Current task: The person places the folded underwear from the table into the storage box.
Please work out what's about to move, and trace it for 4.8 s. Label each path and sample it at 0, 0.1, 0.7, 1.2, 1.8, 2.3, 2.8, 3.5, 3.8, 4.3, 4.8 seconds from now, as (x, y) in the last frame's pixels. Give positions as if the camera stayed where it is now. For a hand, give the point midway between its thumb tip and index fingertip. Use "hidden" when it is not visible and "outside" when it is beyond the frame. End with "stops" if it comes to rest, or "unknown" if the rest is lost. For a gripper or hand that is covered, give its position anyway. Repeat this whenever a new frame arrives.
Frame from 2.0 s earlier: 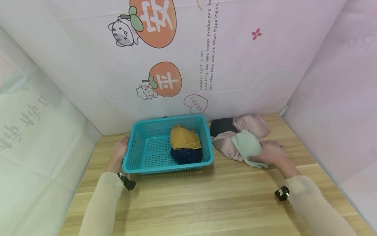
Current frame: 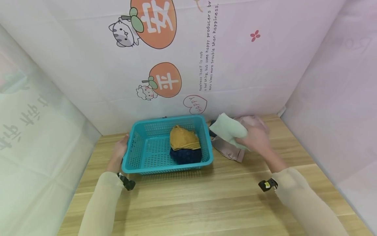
mint green folded bra: (229, 129) (226, 128) (213, 127) (200, 128) (181, 135) (170, 142) (161, 147) (157, 157) (160, 157) stops
right hand: (240, 133) (238, 132) (229, 135) (214, 134) (195, 139) (184, 145) (177, 150) (169, 156) (170, 154) (179, 150) (184, 146)

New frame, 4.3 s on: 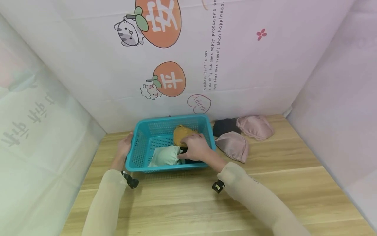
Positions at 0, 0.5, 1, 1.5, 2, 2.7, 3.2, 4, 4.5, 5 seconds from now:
right hand: (182, 150) (188, 145) (190, 144) (193, 143) (197, 141) (203, 140) (208, 138) (219, 136) (226, 136) (233, 136)

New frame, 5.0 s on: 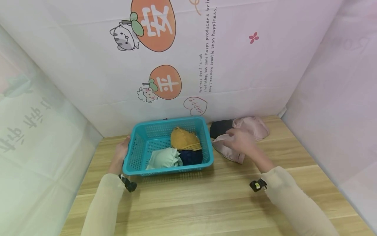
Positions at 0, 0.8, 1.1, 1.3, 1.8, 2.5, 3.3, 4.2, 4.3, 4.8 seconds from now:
pink satin folded bra: (227, 149) (227, 149) (227, 149) (227, 149) (227, 149) (228, 145) (229, 145) (228, 145) (228, 145) (227, 141)
right hand: (229, 137) (235, 139) (235, 140) (236, 141) (236, 145) (236, 144) (237, 147) (235, 152) stops

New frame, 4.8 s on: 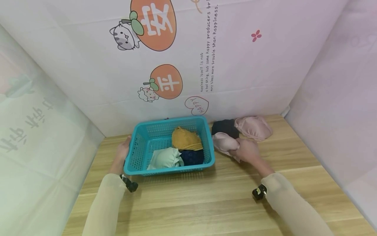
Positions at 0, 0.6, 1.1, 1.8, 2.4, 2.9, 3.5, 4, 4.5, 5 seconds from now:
pink satin folded bra: (226, 144) (226, 137) (226, 135) (224, 130) (220, 127) (213, 126) (204, 124) (200, 125) (196, 124) (192, 124)
right hand: (237, 149) (238, 143) (238, 141) (237, 137) (232, 134) (227, 133) (216, 131) (214, 132) (209, 131) (205, 130)

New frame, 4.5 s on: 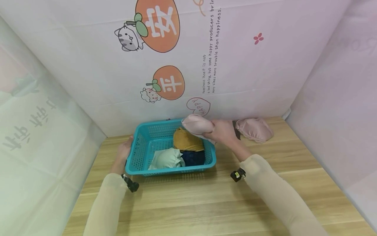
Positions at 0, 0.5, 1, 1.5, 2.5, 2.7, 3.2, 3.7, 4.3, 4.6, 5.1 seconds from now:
pink satin folded bra: (198, 125) (194, 125) (188, 125) (182, 124) (172, 125) (170, 126) (165, 127) (162, 130) (159, 130) (164, 140) (167, 142)
right hand: (211, 132) (206, 131) (202, 131) (195, 130) (184, 130) (182, 130) (178, 132) (175, 134) (172, 133) (171, 133) (175, 132)

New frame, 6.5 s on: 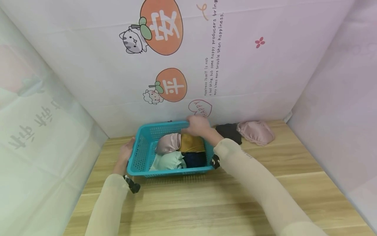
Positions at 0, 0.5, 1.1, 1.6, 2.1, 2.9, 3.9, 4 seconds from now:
right hand: (188, 125) (193, 124) (199, 122) (204, 120) (210, 118) (218, 117) (227, 121) (228, 121)

